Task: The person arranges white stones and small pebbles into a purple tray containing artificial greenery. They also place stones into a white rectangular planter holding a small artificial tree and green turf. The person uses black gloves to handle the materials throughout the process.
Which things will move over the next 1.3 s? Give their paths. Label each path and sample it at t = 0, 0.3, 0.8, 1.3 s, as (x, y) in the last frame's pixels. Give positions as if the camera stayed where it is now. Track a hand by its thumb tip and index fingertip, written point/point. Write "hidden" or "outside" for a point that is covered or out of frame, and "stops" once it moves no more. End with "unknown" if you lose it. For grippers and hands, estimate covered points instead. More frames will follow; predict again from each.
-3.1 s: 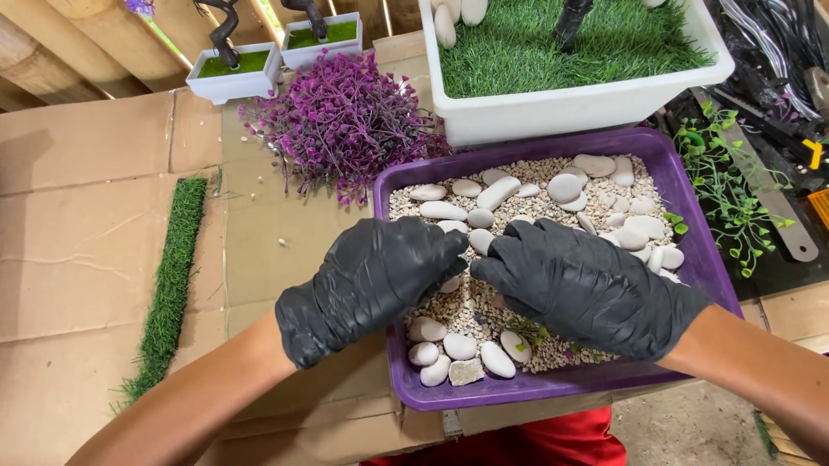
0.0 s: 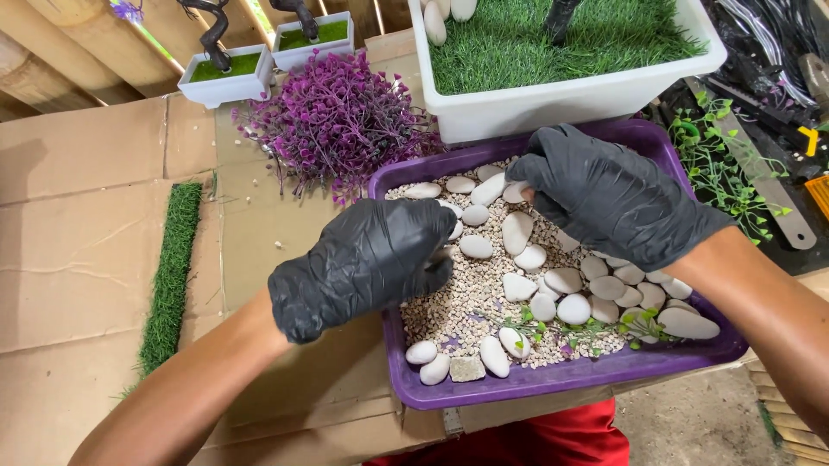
left hand: (431, 256)/(438, 244) (427, 234)/(427, 238) (371, 212)/(394, 200) (421, 199)/(424, 202)
right hand: (537, 179)/(521, 171) (532, 188)/(523, 175) (556, 183)/(523, 171) (581, 199)/(534, 188)

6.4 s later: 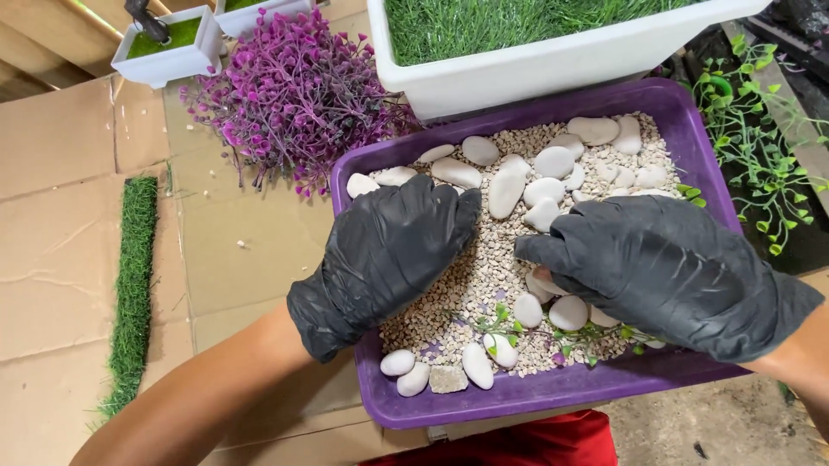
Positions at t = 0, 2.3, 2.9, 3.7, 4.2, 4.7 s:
smooth white stone: hidden (627, 148) (632, 147) (657, 166) (819, 130) (714, 112)
left hand: (456, 209)/(443, 232) (497, 250)/(517, 239) (405, 206)/(388, 210) (455, 155)/(468, 152) (471, 168)/(486, 171) (502, 190)/(508, 163)
right hand: (563, 255)/(547, 242) (601, 160)/(597, 129) (640, 162)/(664, 138) (696, 170)/(649, 126) outside/(770, 108) (726, 91)/(681, 87)

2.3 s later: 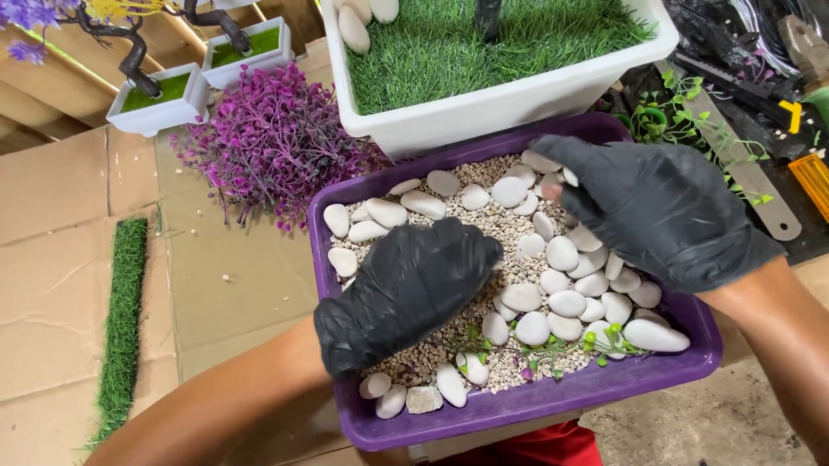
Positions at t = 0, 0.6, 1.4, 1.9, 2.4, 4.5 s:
smooth white stone: (570, 176) (579, 174) (601, 190) (721, 158) (635, 144) (643, 147)
left hand: (464, 272)/(480, 261) (374, 235)/(358, 239) (422, 186)/(433, 184) (435, 198)/(447, 201) (463, 217)/(466, 193) (471, 180)/(476, 200)
right hand: (548, 188)/(544, 160) (585, 187)/(607, 165) (635, 192)/(591, 156) (727, 151)/(684, 138) (639, 127)/(609, 122) (610, 152)/(617, 145)

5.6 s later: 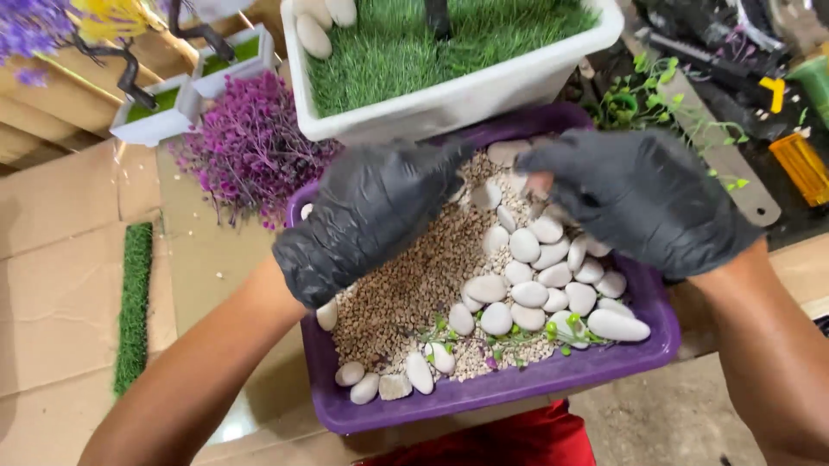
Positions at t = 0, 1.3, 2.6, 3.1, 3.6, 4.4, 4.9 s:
left hand: (441, 165)/(471, 142) (461, 241)/(480, 233) (563, 197)/(571, 164) (538, 178)/(531, 186) (476, 170)/(507, 217) (401, 231)/(441, 252) (392, 249)/(408, 244)
right hand: (551, 181)/(519, 166) (566, 264)/(515, 220) (576, 187)/(565, 164) (564, 203)/(565, 192) (539, 230)/(520, 208) (535, 242)/(521, 227) (521, 240)/(505, 217)

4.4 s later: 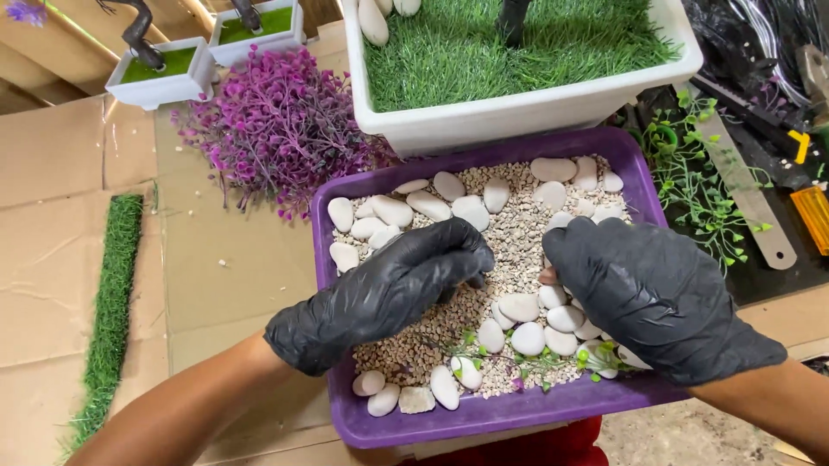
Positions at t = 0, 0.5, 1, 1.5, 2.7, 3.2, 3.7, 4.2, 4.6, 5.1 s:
handful of white stones: hidden hidden hidden hidden (364, 276) (372, 249) (354, 243) (356, 249) (351, 247) (298, 188)
flat white stone: hidden hidden (539, 273) (551, 265) (322, 229) hidden hidden hidden hidden hidden
left hand: (464, 252)/(489, 275) (448, 269)/(457, 264) (467, 301)/(431, 306) (463, 280)/(432, 330) (311, 186)/(344, 256) (373, 218)/(418, 213) (365, 200)/(389, 208) (372, 194)/(397, 200) (355, 208)/(396, 197) (304, 153)/(325, 145)
right hand: (568, 270)/(557, 255) (556, 267)/(548, 244) (543, 265)/(552, 262) (537, 264)/(547, 263) (305, 257)/(291, 202) (543, 195)/(550, 166) (471, 241)/(492, 168) (412, 289)/(410, 252) (434, 273)/(433, 223) (357, 266)/(360, 211)

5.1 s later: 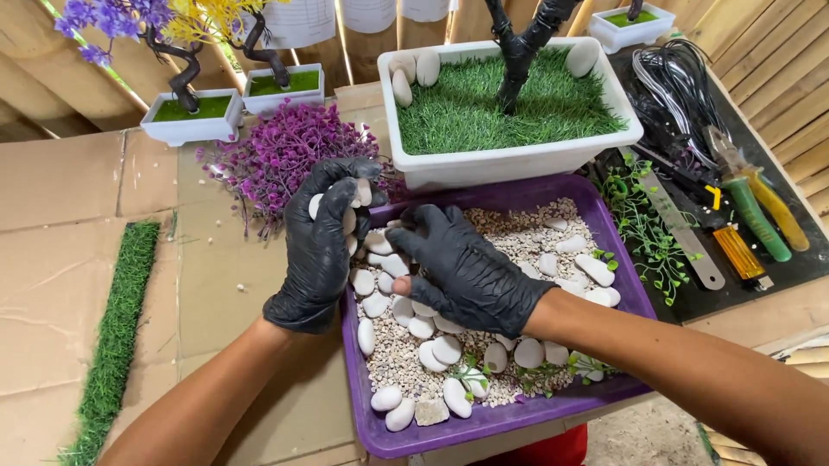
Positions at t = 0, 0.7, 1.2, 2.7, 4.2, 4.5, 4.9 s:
handful of white stones: (347, 210) (354, 208) (356, 206) (362, 210) stops
left hand: (356, 181)/(372, 176) (380, 186)/(397, 185) (382, 185)/(393, 180) (385, 184)/(396, 178) (394, 189)/(400, 177) (398, 188)/(406, 178) (399, 188)/(408, 180)
right hand: (388, 281)/(387, 235) (524, 239)/(533, 201) (583, 337)/(547, 330) (476, 283)/(474, 262) (422, 256)/(409, 236) (447, 238)/(422, 226) (507, 234)/(497, 212)

